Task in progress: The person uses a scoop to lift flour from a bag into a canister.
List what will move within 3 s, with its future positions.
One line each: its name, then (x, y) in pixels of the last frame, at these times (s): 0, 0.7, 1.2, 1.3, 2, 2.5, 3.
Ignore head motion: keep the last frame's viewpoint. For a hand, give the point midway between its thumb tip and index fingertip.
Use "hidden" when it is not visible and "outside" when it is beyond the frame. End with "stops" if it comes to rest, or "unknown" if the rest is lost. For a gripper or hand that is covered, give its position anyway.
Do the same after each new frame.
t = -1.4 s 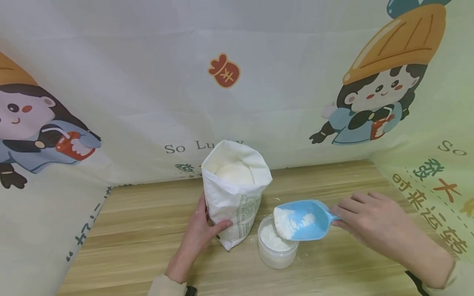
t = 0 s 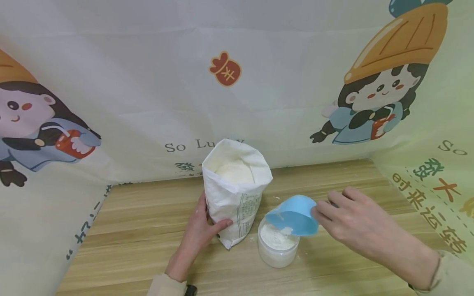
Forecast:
blue plastic scoop: (297, 216) (298, 216) (300, 216) (301, 216) (317, 202) (318, 206) (314, 213)
right hand: (312, 207) (312, 208) (313, 210) (315, 211) (329, 209) (327, 212) (322, 217)

